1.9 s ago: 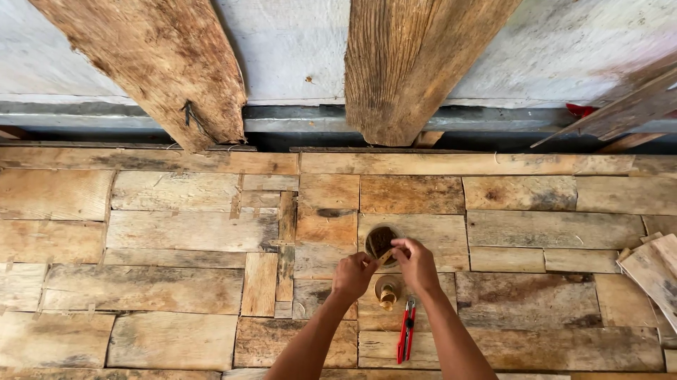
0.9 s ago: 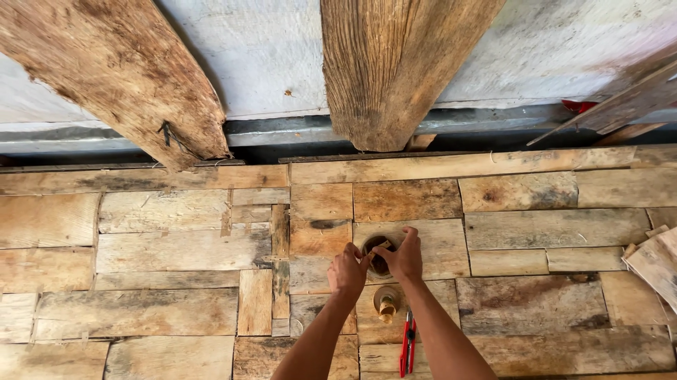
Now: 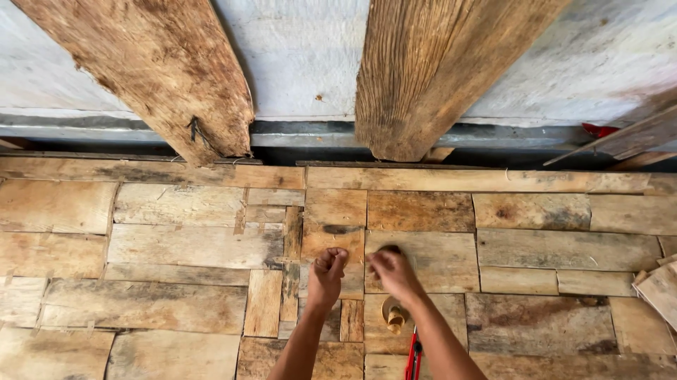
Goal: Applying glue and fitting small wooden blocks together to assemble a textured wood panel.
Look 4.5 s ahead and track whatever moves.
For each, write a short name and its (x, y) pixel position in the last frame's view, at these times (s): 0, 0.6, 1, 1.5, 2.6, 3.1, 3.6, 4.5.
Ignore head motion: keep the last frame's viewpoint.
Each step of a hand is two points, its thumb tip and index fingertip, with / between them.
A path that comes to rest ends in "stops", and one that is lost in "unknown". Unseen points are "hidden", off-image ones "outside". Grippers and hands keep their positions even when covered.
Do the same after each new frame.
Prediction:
brown paper tape strip: (354, 260) (341, 241) (340, 239) (334, 210) stops
left hand: (343, 252)/(348, 257) (332, 253)/(334, 256) (330, 250)/(331, 253) (331, 225)/(331, 233) (332, 213)/(334, 223) stops
right hand: (370, 256)/(367, 262) (352, 230)/(349, 227) (349, 230)/(350, 229) (337, 194)/(340, 191) (333, 187)/(335, 181) (337, 185)/(342, 178) (336, 191)/(344, 182) (334, 196)/(346, 181)

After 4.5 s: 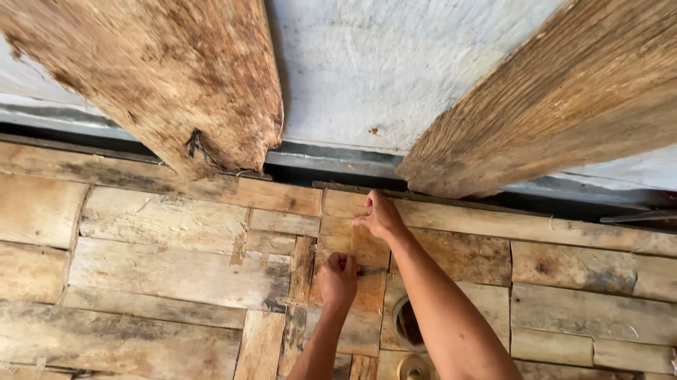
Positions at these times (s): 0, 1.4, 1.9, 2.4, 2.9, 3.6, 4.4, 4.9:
brown paper tape strip: (353, 237) (353, 252) (353, 268) (351, 276) (339, 277) (338, 273) (335, 260) (354, 272)
left hand: (353, 252)/(353, 263) (361, 268)/(360, 274) (351, 275)/(352, 279) (350, 284)/(349, 281) (338, 280)/(340, 285) (334, 278)/(341, 278) (333, 267)/(336, 263) (352, 290)/(353, 282)
right hand: (354, 222)/(369, 206) (354, 225)/(372, 208) (356, 216)/(372, 210) (362, 221)/(371, 224) (361, 263)/(360, 267) (382, 250)/(374, 253) (374, 246)/(372, 258) (357, 258)/(359, 268)

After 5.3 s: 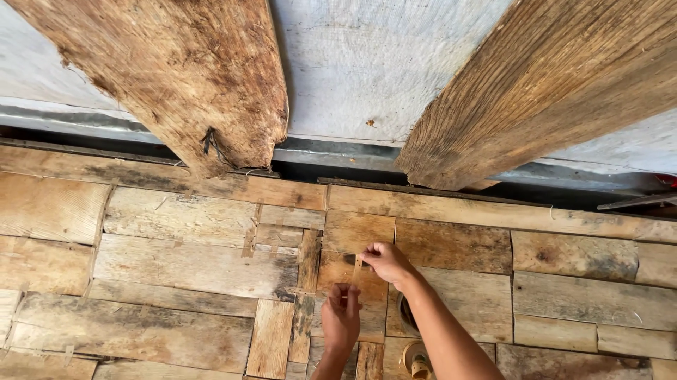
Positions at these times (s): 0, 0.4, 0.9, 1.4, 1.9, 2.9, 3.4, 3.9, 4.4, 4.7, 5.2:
brown paper tape strip: (357, 270) (353, 269) (353, 271) (354, 270) (353, 273) (354, 277) (370, 292) (347, 288) (344, 283) (340, 288) (319, 304)
left hand: (354, 287)/(356, 292) (352, 284)/(356, 292) (351, 283)/(354, 293) (352, 283)/(355, 291) (351, 285)/(354, 293) (358, 284)/(358, 293) (383, 299)/(378, 309) (354, 291)/(353, 300) (345, 289)/(347, 294) (343, 290)/(345, 295) (322, 310)/(326, 306)
right hand: (361, 255)/(363, 260) (358, 251)/(360, 253) (358, 252)/(362, 253) (358, 252)/(362, 254) (356, 250)/(370, 247) (352, 261)/(370, 248) (352, 255)/(369, 247) (351, 256)/(370, 245) (352, 250)/(370, 246) (353, 248)/(369, 247) (360, 299)/(356, 312)

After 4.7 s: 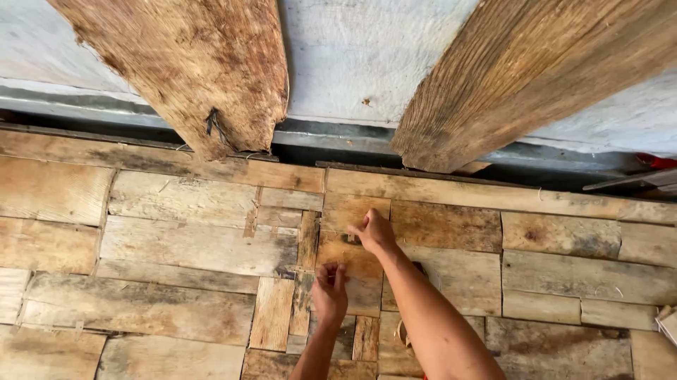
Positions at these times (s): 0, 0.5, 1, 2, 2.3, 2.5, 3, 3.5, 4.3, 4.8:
brown paper tape strip: (338, 263) (318, 278) (365, 333) (432, 350) (437, 351) (440, 349) (441, 345) (448, 319) (445, 307) (440, 310)
clear plastic cup with dark sponge: (419, 270) (419, 270) (425, 294) (446, 303) stops
left hand: (341, 265)/(343, 270) (321, 283)/(325, 279) (371, 337)/(374, 332) (427, 364)/(426, 345) (431, 366)/(433, 343) (433, 364)/(438, 339) (437, 359)/(435, 332) (441, 330)/(433, 343) (436, 319)/(424, 330) (440, 321)/(427, 333)
right hand: (350, 227)/(366, 226) (357, 271)/(354, 283) (436, 289)/(451, 280) (448, 342)/(438, 343) (449, 345)/(442, 338) (453, 341)/(445, 339) (449, 338)/(446, 337) (459, 311)/(460, 312) (448, 302)/(480, 289) (436, 301)/(475, 285)

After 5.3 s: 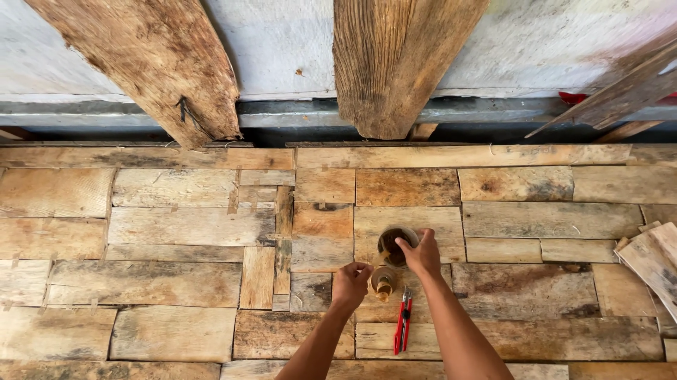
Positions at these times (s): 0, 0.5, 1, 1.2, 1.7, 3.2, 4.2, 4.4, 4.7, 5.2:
brown paper tape strip: (373, 267) (372, 260) (370, 258) (366, 243) (351, 190) (345, 178) stops
left hand: (371, 267)/(370, 271) (363, 270)/(362, 274) (357, 266)/(356, 271) (351, 250)/(351, 257) (332, 188)/(329, 194) (327, 176)/(327, 179) (337, 175)/(333, 177) (337, 177)/(333, 177) (334, 176)/(332, 177) (342, 178)/(341, 183)
right hand: (397, 239)/(422, 231) (382, 247)/(385, 248) (383, 246)/(385, 249) (381, 236)/(384, 240) (364, 188)/(368, 194) (356, 173)/(363, 176) (351, 173)/(365, 175) stops

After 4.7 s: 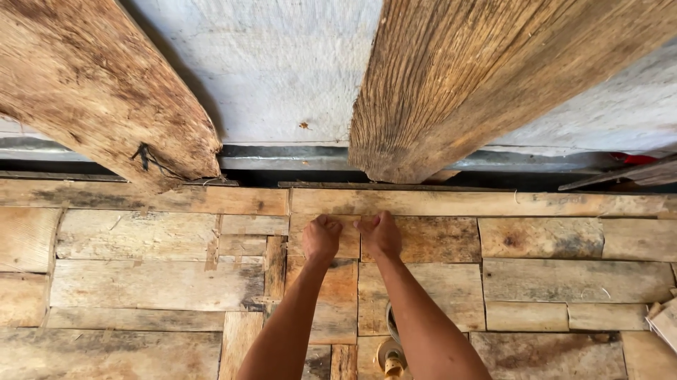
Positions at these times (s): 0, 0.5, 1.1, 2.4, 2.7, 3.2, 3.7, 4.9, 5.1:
brown paper tape strip: (350, 223) (350, 224) (351, 231) (331, 228) (333, 236) (358, 252) (399, 291) (414, 336) (412, 334)
left hand: (337, 225)/(334, 225) (346, 230)/(345, 234) (351, 235)/(349, 240) (331, 231)/(328, 235) (330, 240)/(330, 238) (353, 253)/(357, 252) (388, 289)/(392, 285) (412, 332)/(404, 332) (409, 330)/(402, 333)
right hand: (355, 221)/(374, 225) (354, 221)/(374, 225) (355, 221)/(377, 223) (363, 221)/(378, 223) (370, 217)/(379, 222) (393, 237)/(389, 243) (409, 290)/(408, 291) (417, 334)/(442, 329) (416, 332)/(441, 328)

